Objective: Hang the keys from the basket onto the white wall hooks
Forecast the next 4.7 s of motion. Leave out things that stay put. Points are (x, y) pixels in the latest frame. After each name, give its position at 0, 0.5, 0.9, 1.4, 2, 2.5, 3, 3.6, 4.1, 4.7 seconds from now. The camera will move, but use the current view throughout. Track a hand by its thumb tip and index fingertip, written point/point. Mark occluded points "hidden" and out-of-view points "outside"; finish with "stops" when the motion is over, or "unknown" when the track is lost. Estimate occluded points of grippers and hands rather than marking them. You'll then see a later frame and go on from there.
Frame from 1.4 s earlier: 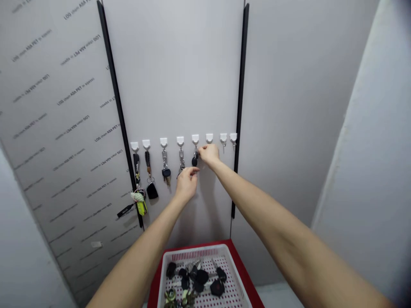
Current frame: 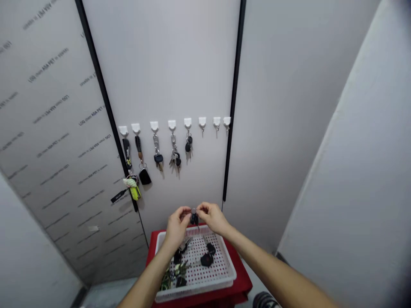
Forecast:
black-headed keys on ring: (195, 219) (206, 145) (203, 144) stops
black-headed keys on ring: (179, 254) (179, 254) (179, 254) (178, 254) (180, 253) (195, 211) (218, 140) stops
keys with round black fob: (208, 256) (208, 256) (208, 256) (208, 256) (208, 256) (208, 256) (208, 256) (208, 256) (207, 259) (210, 210)
left hand: (190, 215)/(191, 211) (203, 153)/(205, 143) (195, 161)/(196, 152) (172, 248)/(179, 241) (172, 254)/(178, 251) (190, 216)/(191, 212) (214, 155)/(213, 144) (182, 204)/(183, 198) (180, 258)/(186, 253) (206, 218)/(209, 208)
right hand: (198, 211)/(197, 215) (210, 137)/(209, 141) (209, 138)/(208, 138) (193, 248)/(187, 248) (187, 247)/(184, 249) (199, 205)/(201, 207) (221, 132)/(222, 134) (219, 168)/(215, 166) (213, 255)/(209, 256) (211, 199)/(212, 201)

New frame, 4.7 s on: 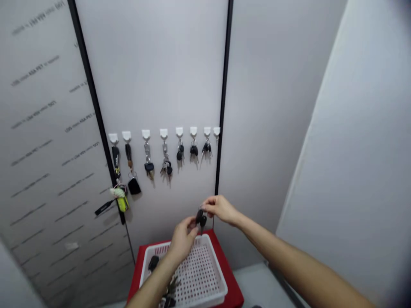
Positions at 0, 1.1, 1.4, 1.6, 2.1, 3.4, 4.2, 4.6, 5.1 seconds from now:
lanyard keychain with neon yellow tag: (119, 192) (119, 192) (119, 192) (119, 192) (118, 187) (89, 188) (165, 249) stops
black fob with leather strap: (132, 175) (132, 175) (132, 175) (132, 175) (132, 175) (105, 175) hidden hidden hidden
keys on silver clip: (149, 163) (149, 163) (149, 163) (149, 163) (149, 163) (175, 218) hidden hidden hidden
key bunch on silver clip: (166, 164) (166, 164) (166, 164) (166, 164) (166, 164) (166, 164) (168, 157) (166, 142) hidden
black-headed keys on ring: (180, 153) (180, 153) (180, 153) (180, 153) (180, 153) (180, 153) (180, 148) (175, 145) hidden
keys with round black fob: (201, 218) (220, 147) stops
left hand: (197, 227)/(200, 216) (174, 187)/(173, 179) (155, 155)/(133, 124) (153, 154)/(127, 118) (126, 172)/(110, 167) (113, 148)/(113, 152) (169, 156)/(169, 158) (171, 136)/(170, 140) (184, 198)/(184, 195)
right hand: (202, 207)/(203, 209) (215, 146)/(214, 144) (174, 155)/(189, 122) (161, 157)/(180, 120) (147, 163)/(153, 154) (171, 208)/(170, 215) (180, 149)/(181, 153) (175, 129)/(174, 134) (198, 180)/(196, 178)

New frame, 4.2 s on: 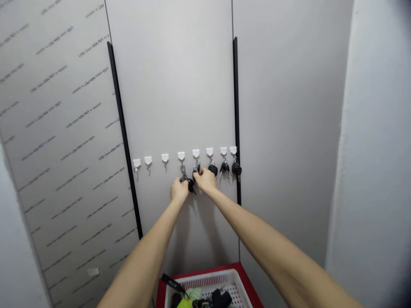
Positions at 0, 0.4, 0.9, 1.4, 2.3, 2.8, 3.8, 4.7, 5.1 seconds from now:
key bunch on silver clip: (186, 181) (185, 168) hidden hidden hidden hidden hidden hidden hidden
black-headed keys on ring: (213, 169) (213, 169) (213, 169) (213, 155) hidden hidden hidden hidden hidden
black-headed keys on ring: (225, 169) (225, 169) (225, 169) (227, 156) hidden hidden hidden hidden hidden
keys with round black fob: (236, 169) (236, 169) (236, 169) (237, 168) (239, 168) (245, 145) hidden hidden hidden
white plastic basket: (207, 293) (207, 293) (207, 293) (207, 293) (207, 293) (207, 293) (207, 293) outside outside
left hand: (188, 180)/(187, 182) (190, 163)/(190, 166) (206, 226)/(206, 223) (207, 158)/(210, 162) (210, 273)/(210, 283) (196, 278)/(199, 280) unknown
right hand: (198, 173)/(199, 176) (194, 155)/(192, 159) (220, 206)/(217, 204) (231, 155)/(229, 157) (236, 186)/(234, 184) (244, 145)/(241, 149) (196, 254)/(194, 255) (240, 290)/(236, 280) (246, 297)/(242, 290)

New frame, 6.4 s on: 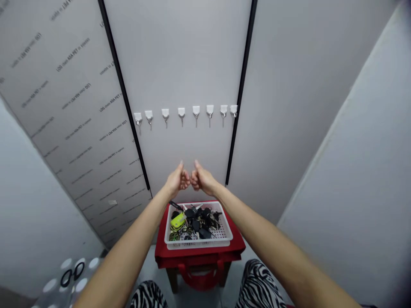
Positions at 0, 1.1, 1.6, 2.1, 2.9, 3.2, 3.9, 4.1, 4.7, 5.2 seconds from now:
lanyard keychain with neon yellow tag: (179, 219) (186, 201) (182, 190) (201, 200) (159, 188) (142, 168) (147, 164) stops
black fob with leather strap: (204, 233) (204, 233) (204, 233) (204, 233) (204, 233) (204, 233) (204, 233) (204, 233) (192, 230) (193, 220)
left hand: (181, 165)/(187, 182) (190, 209)/(187, 193) (183, 191)/(179, 184) (195, 184)/(194, 179) (158, 157)/(159, 162) (137, 139)/(139, 141) (139, 144)/(138, 142) (141, 162)/(140, 157) (185, 227)/(189, 222) (187, 217)/(187, 213)
right hand: (195, 165)/(196, 183) (190, 217)/(182, 205) (203, 191)/(201, 190) (189, 181)/(189, 174) (146, 151)/(148, 148) (134, 130)/(137, 130) (137, 134)/(141, 136) (155, 157)/(157, 156) (196, 230)/(193, 223) (192, 229)/(187, 216)

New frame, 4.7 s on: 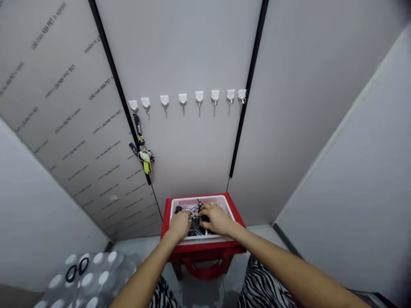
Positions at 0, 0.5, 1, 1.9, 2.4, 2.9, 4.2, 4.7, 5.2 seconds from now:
black fob with leather strap: (196, 225) (198, 216) (192, 212) (178, 194) (156, 145) (158, 146) (154, 144) stops
left hand: (190, 223)/(193, 217) (191, 213)/(192, 209) (188, 196)/(186, 191) (182, 177)/(184, 173) (152, 126)/(156, 130) (153, 136)/(154, 134) (194, 217)/(196, 214) (191, 216)/(194, 214) (192, 215)/(196, 207)
right hand: (202, 226)/(198, 218) (197, 226)/(192, 212) (192, 201)/(193, 204) (180, 165)/(185, 160) (140, 114)/(148, 113) (145, 120)/(151, 120) (208, 211)/(204, 202) (215, 212)/(209, 215) (210, 212)/(206, 204)

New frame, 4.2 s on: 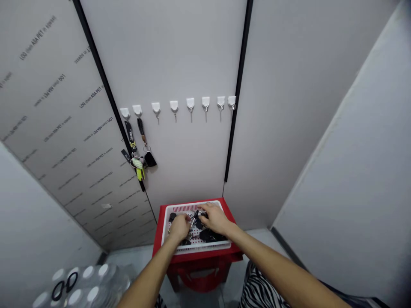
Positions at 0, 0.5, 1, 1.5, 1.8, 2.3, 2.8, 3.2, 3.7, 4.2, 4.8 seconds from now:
keys on silver clip: (195, 218) (197, 216) (197, 219) (196, 217) (198, 202) (165, 154) (161, 137) stops
key bunch on silver clip: hidden hidden hidden hidden hidden hidden hidden (188, 230) (191, 226) (180, 211) (185, 190)
left hand: (187, 224)/(190, 221) (184, 223)/(188, 222) (185, 222)/(190, 214) (196, 218)/(195, 220) (201, 199)/(198, 199) (169, 156)/(167, 154) (158, 141)/(159, 134) (174, 197)/(175, 191) (189, 230)/(190, 228) (183, 200)/(186, 198) (182, 188)/(182, 180)
right hand: (202, 217)/(198, 208) (208, 219)/(203, 222) (204, 219)/(200, 211) (205, 219)/(200, 215) (197, 204)/(194, 200) (162, 142)/(159, 144) (156, 124)/(155, 127) (185, 192)/(182, 191) (198, 227)/(194, 222) (199, 209)/(194, 206) (186, 182)/(185, 185)

